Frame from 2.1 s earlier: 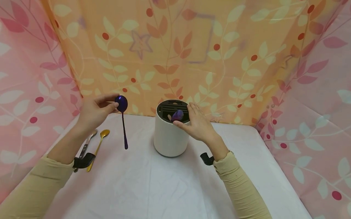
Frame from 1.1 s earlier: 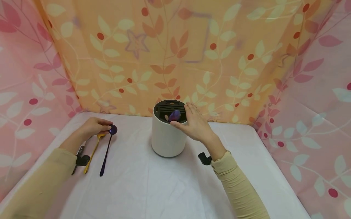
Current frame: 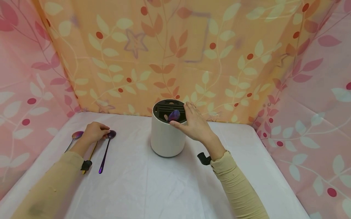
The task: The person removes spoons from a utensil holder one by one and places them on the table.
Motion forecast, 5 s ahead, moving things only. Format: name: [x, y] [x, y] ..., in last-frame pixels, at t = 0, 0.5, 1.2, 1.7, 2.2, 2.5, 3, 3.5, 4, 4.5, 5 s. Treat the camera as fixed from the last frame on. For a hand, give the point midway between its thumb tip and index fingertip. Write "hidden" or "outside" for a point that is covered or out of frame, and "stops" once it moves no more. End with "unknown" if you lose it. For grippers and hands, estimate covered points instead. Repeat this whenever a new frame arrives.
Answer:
iridescent spoon with ornate handle: [174, 116] [174, 116] [174, 116] [174, 116] [175, 116] [174, 115] [168, 112] [157, 108] [143, 98] [122, 100] [121, 126]
left hand: [107, 131] [107, 130] [138, 111] [167, 112] [172, 114] [171, 113] [164, 104] [148, 94] [118, 81] [95, 84] [107, 107]

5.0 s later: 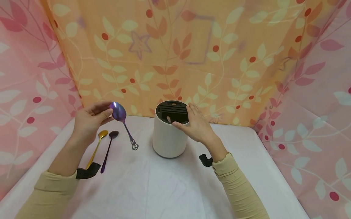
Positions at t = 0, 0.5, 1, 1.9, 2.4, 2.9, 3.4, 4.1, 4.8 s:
iridescent spoon with ornate handle: [125, 125] [121, 141] [119, 146] [123, 147] [123, 148] [124, 142] stops
left hand: [111, 106] [118, 118] [120, 123] [122, 127] [120, 130] [119, 130] [124, 119] [147, 112] [167, 120]

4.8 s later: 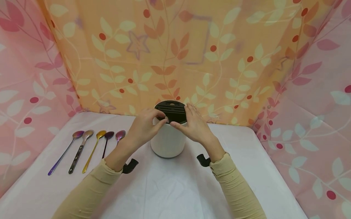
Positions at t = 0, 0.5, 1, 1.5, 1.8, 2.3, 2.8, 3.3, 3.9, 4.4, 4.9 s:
pink-handled silver spoon: [167, 119] [171, 117] [173, 114] [175, 114] [175, 113] [171, 111] [168, 110] [153, 98] [131, 104] [124, 123] [127, 140]
left hand: [165, 120] [169, 117] [171, 113] [172, 113] [171, 111] [166, 106] [153, 95] [130, 86] [105, 91] [112, 105] [125, 118]

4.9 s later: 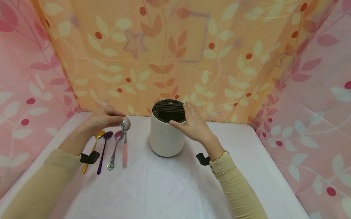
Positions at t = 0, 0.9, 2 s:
pink-handled silver spoon: [126, 141] [130, 146] [130, 149]
left hand: [123, 118] [129, 127] [130, 131]

